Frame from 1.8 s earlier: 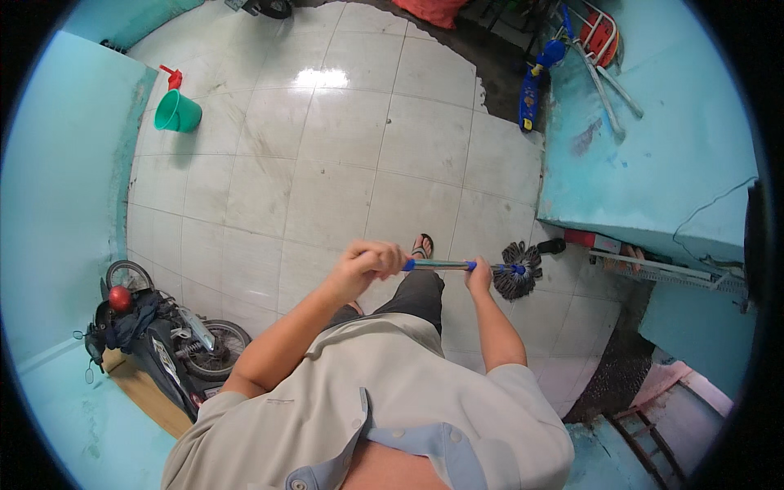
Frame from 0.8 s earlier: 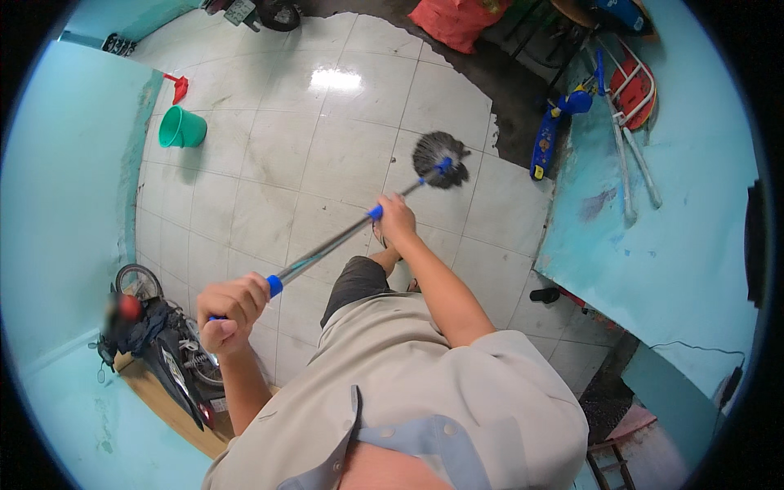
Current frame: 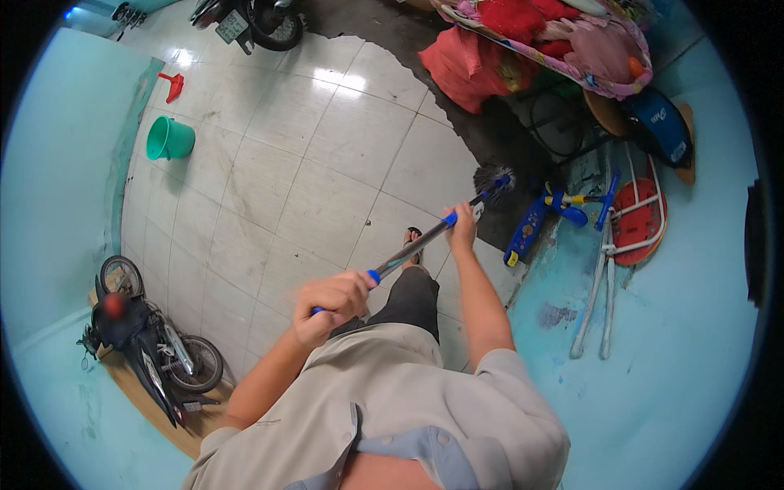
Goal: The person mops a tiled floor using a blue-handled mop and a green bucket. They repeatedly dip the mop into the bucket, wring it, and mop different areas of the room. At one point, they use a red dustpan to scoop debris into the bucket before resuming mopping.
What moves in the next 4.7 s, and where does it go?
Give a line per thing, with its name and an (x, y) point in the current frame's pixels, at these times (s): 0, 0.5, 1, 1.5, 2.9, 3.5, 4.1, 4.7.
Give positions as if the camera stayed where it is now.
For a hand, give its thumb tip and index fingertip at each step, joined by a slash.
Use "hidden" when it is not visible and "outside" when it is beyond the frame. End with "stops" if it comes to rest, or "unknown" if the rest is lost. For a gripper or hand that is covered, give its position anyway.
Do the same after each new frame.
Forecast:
blue-handled string mop: (448, 222) (423, 202) (272, 220) (232, 289) (219, 272) (283, 98) (199, 94) (280, 27)
left hand: (337, 327)/(334, 319) (307, 327)/(306, 322) (265, 367)/(263, 364) (159, 415)/(170, 408) (132, 349)/(144, 348) (157, 150)/(165, 157) (112, 123)/(119, 137) (181, 51)/(188, 62)
right hand: (447, 207)/(454, 212) (423, 195)/(431, 199) (279, 221)/(286, 213) (276, 269)/(285, 261) (275, 254)/(279, 248) (326, 119)/(332, 116) (228, 128)/(234, 123) (321, 55)/(323, 50)

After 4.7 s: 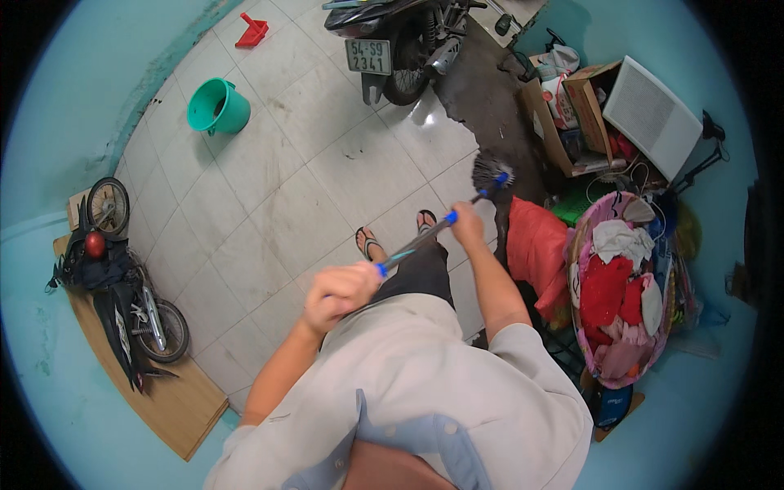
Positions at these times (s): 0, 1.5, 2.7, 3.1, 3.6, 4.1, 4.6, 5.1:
blue-handled string mop: (448, 219) (358, 216) (261, 304) (237, 303) (222, 335) (155, 274) (41, 221) (115, 248)
left hand: (350, 311)/(347, 308) (300, 395)/(308, 400) (236, 454)/(247, 452) (231, 421)/(239, 420) (209, 321)/(215, 319) (157, 260)/(160, 264) (25, 248)/(28, 251) unknown
right hand: (448, 215)/(454, 211) (362, 217)/(373, 210) (301, 276)/(305, 265) (274, 290)/(271, 280) (368, 171)/(366, 156) (405, 184)/(414, 179) (228, 145)/(240, 162) (185, 154)/(189, 162)

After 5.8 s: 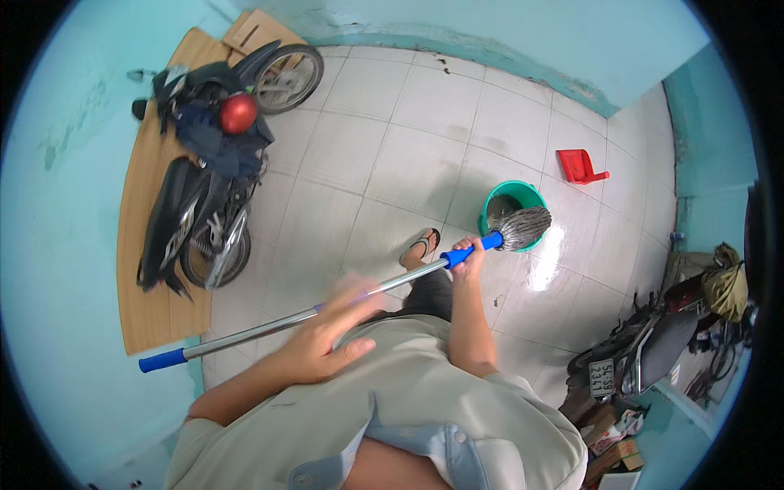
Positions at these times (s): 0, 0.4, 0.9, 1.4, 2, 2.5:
blue-handled string mop: (382, 287) (399, 216) (397, 145) (411, 108) (467, 88) (450, 94)
left hand: (377, 345)/(375, 290) (339, 232)/(335, 255) (356, 107)/(348, 126) (369, 81)/(366, 77) (415, 34)/(406, 23) (413, 33)/(412, 32)
right hand: (470, 238)/(471, 243) (473, 203)/(469, 210) (480, 179)/(476, 184) (483, 157)/(479, 160) (514, 159)/(504, 158) (489, 160)/(486, 161)

